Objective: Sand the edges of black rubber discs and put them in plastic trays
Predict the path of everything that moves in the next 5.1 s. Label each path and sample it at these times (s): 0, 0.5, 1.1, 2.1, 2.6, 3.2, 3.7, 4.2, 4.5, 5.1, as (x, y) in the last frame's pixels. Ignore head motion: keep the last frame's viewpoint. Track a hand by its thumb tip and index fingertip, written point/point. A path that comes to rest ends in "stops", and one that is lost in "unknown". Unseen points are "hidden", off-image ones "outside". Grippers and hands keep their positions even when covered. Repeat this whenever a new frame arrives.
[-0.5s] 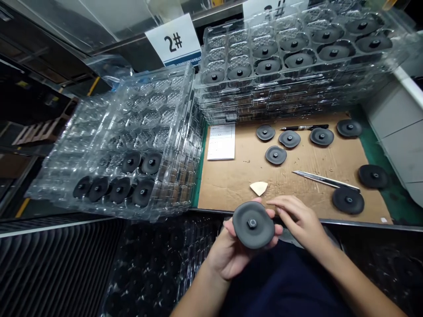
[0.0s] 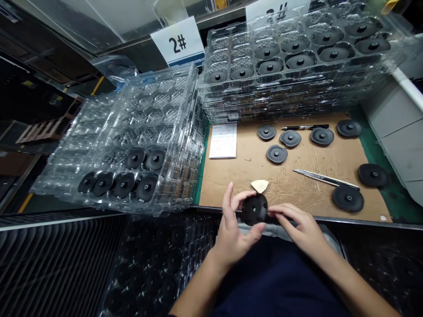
black rubber disc: (254, 210) (256, 215) (256, 178) hidden hidden hidden hidden hidden hidden hidden
black rubber disc: hidden hidden hidden hidden outside (401, 158) (263, 208) (234, 199) (237, 208) (254, 211)
cream wedge-shaped sanding pad: (260, 186) (260, 186) (260, 186) (260, 186) (260, 186) (260, 186) (260, 186) (261, 202) (229, 195) (249, 185)
left hand: (262, 224)/(230, 183) (268, 236)/(232, 189) (243, 176)/(247, 178) (259, 152)/(260, 154) unknown
right hand: (277, 215)/(267, 213) (283, 221)/(274, 209) (283, 195)/(274, 194) unknown

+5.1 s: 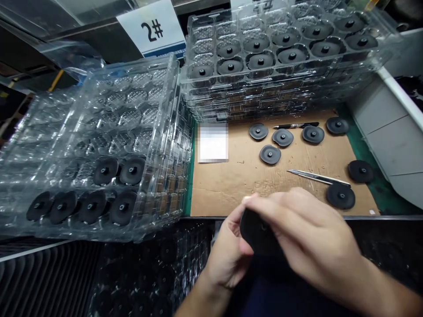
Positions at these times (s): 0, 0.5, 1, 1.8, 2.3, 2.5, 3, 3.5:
black rubber disc: (258, 231) (259, 222) (254, 205) (253, 210) (246, 218) (241, 217) (243, 217) (245, 218)
cream wedge-shaped sanding pad: (250, 199) (263, 182) (278, 211) (270, 211) (232, 211) (265, 197) hidden hidden
left hand: (249, 239)/(253, 197) (252, 232)/(261, 200) (237, 204)/(253, 187) (250, 220)/(248, 187) (246, 214)/(250, 194) (224, 219)/(244, 193) unknown
right hand: (271, 225)/(249, 209) (272, 186)/(255, 181) (278, 207)/(269, 202) (278, 217)/(261, 206) (261, 205)/(241, 208) (271, 196)/(259, 192) (261, 214)/(236, 215) (254, 201)/(236, 203)

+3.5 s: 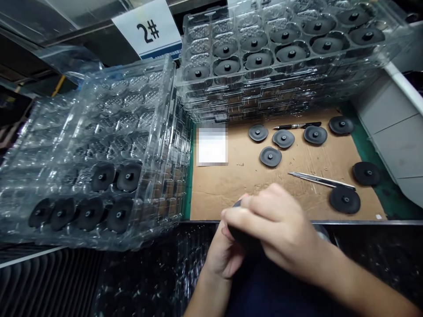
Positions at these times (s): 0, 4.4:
black rubber disc: (242, 227) (237, 214)
left hand: (235, 218)/(248, 199) (231, 227)/(234, 195)
right hand: (250, 212)/(232, 214) (246, 241)/(225, 229)

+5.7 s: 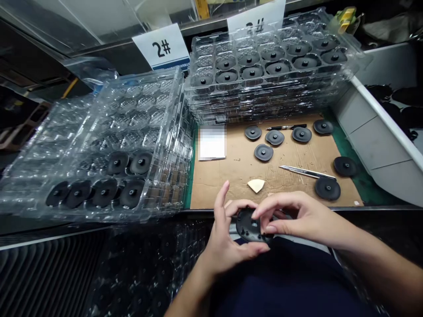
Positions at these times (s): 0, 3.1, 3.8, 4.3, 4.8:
right hand: (265, 234)/(253, 221) (277, 242)/(266, 235) (206, 207)/(203, 209) unknown

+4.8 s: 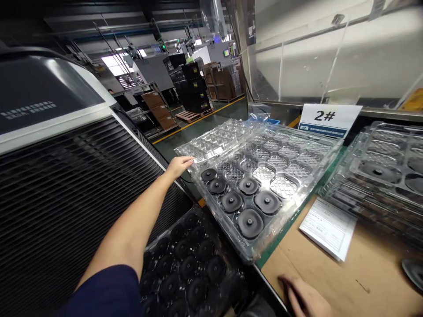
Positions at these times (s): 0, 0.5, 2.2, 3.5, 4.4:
empty clear plastic tray: (213, 142) (209, 142) (198, 101) hidden hidden
left hand: (194, 161)/(194, 157) (194, 162)/(194, 159) (153, 124)/(165, 122) unknown

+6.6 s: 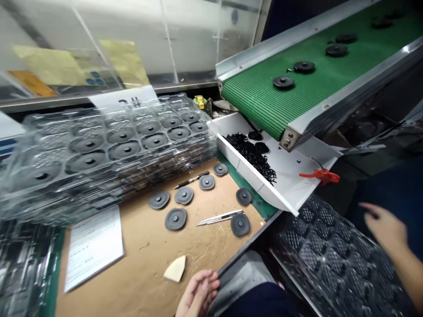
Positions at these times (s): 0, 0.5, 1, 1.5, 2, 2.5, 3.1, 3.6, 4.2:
black rubber disc: (283, 83) (254, 143) (218, 215) outside outside outside outside outside outside
cream wedge-shaped sanding pad: (175, 269) (175, 269) (175, 269) (176, 284) (176, 290) outside outside hidden hidden
right hand: (372, 197)/(364, 189) (265, 55)/(279, 70) (190, 278)/(160, 248) (161, 301)/(159, 274) (163, 304)/(160, 293) outside outside outside outside

